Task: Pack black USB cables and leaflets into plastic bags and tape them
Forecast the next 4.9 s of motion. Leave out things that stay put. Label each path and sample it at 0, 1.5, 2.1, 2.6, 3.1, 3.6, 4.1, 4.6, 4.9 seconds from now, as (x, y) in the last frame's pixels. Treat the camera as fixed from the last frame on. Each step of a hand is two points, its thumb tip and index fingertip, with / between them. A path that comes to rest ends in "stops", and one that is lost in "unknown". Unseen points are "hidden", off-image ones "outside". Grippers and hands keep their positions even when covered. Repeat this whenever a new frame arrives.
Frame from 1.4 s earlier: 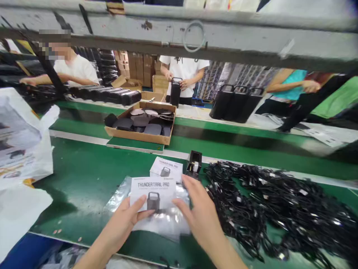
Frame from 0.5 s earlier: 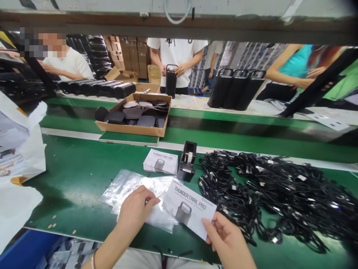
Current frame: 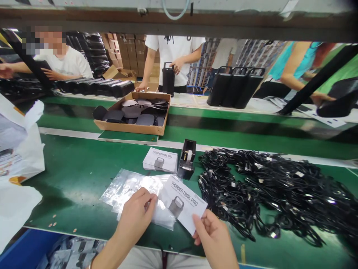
white Thundertrail Pro leaflet: (182, 203) (147, 193) (146, 197) (146, 198) (146, 208) (144, 230) (157, 198) (155, 194) (154, 190)
clear plastic bag: (144, 197) (150, 197) (147, 199) (149, 203) (127, 222) hidden (141, 205) (144, 195) (147, 189)
coiled black USB cable: hidden (224, 161) (179, 198) (175, 193) (143, 197) (145, 257) (156, 196) (157, 195) (160, 194)
left hand: (156, 196)/(155, 205) (168, 199)/(166, 206) (164, 195)/(162, 201) (164, 199)/(163, 203) (142, 185)/(143, 188) (136, 209)/(157, 187) (150, 181)/(157, 181) (149, 177)/(150, 173) (150, 176)/(150, 182)
right hand: (193, 213)/(193, 219) (225, 164)/(222, 164) (188, 195)/(182, 201) (180, 195)/(176, 206) (148, 199)/(153, 205) (144, 225)/(148, 219) (169, 183)/(169, 183) (178, 182)/(166, 184) (186, 159)/(188, 169)

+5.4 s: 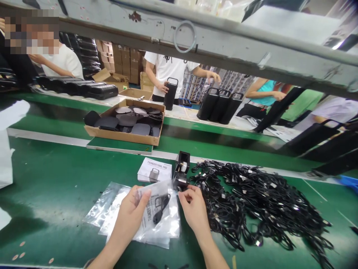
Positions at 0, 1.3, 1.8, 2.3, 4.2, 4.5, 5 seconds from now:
white Thundertrail Pro leaflet: (155, 170) (155, 170) (155, 170) (155, 170) (155, 171) (152, 202) (190, 227)
clear plastic bag: hidden (153, 219) (153, 219) (153, 219) (153, 219) (153, 219) (150, 211)
black tape dispenser: (181, 170) (198, 168) (201, 174) stops
right hand: (181, 192)/(181, 199) (188, 191)/(185, 185) (164, 186)/(162, 177) (170, 202)/(171, 201) (165, 176)/(160, 177) (167, 213)/(164, 195) (203, 233)/(204, 240)

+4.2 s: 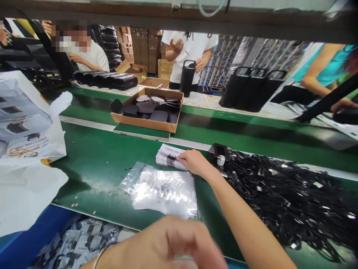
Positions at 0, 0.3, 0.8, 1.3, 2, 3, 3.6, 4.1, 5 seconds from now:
white Thundertrail Pro leaflet: (172, 156) (169, 182) (205, 210) (197, 196) (189, 209) (160, 185) (156, 190) (160, 191) (186, 195)
clear plastic bag: (165, 192) (165, 192) (167, 188) (168, 187) (166, 190) (175, 188) (171, 192) (173, 194) (193, 198)
coiled black USB cable: hidden hidden hidden hidden hidden (244, 191) (188, 203) (176, 189) (183, 206)
right hand: (181, 161)/(176, 162) (183, 193)/(180, 177) (219, 217)/(218, 225) (209, 205)/(203, 207) (204, 213)/(203, 221) (247, 186)/(247, 189) (196, 205)/(192, 213) (188, 193)/(182, 199) (203, 185)/(208, 179)

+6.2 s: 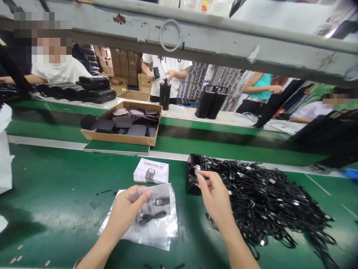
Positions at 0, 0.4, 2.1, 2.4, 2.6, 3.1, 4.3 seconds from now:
white Thundertrail Pro leaflet: (152, 171) (152, 171) (137, 201) (174, 211) (193, 218) (188, 217) (183, 233)
clear plastic bag: hidden hidden (135, 227) (135, 227) (140, 214) (143, 215) (140, 214)
left hand: (152, 190)/(151, 194) (153, 192)/(152, 190) (113, 201)/(127, 201) (152, 209)/(159, 208) (159, 217)/(157, 213) (156, 210)/(154, 220) (155, 220)/(157, 218)

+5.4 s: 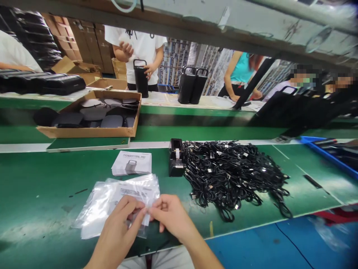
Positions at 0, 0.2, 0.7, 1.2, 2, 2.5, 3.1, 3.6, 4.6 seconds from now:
white Thundertrail Pro leaflet: (132, 200) (117, 200) (111, 200) (114, 204) (111, 207) (111, 242) (132, 193) (130, 192) (131, 196)
clear plastic bag: (119, 208) (118, 205) (111, 204) (109, 209) (51, 226) hidden (103, 201) (100, 195) (116, 199)
coiled black USB cable: hidden hidden (196, 180) (150, 206) (106, 202) (100, 262) (133, 196) (129, 199) (134, 200)
left hand: (144, 211)/(144, 210) (143, 208)/(142, 208) (141, 205)/(140, 209) (131, 200)/(132, 204) (99, 182)/(103, 182) (111, 207)/(125, 193) (123, 180)/(127, 178) (104, 172)/(119, 165) (127, 180)/(129, 181)
right hand: (148, 212)/(150, 213) (159, 195)/(157, 200) (198, 179)/(199, 178) (157, 209)/(151, 215) (110, 196)/(116, 197) (108, 233)/(121, 216) (147, 167)/(144, 176) (152, 178)/(140, 180) (175, 177)/(176, 184)

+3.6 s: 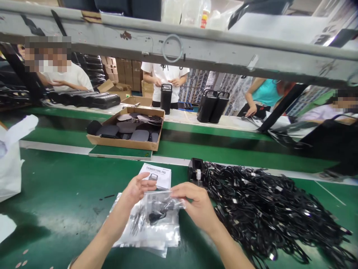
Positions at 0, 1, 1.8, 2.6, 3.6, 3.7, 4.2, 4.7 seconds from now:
white Thundertrail Pro leaflet: (155, 176) (155, 176) (155, 176) (141, 199) (191, 225) (188, 224) (186, 239) (189, 235)
clear plastic bag: hidden hidden (136, 228) (136, 228) (145, 221) (144, 220) (140, 219) (139, 220)
left hand: (143, 183)/(150, 178) (155, 194)/(154, 195) unknown
right hand: (179, 197)/(169, 197) (198, 200)/(199, 208) (163, 206)/(164, 204) (156, 207)/(149, 201) (203, 230)/(200, 225) (201, 229)/(198, 224) (196, 242)/(194, 242) (199, 239)/(198, 237)

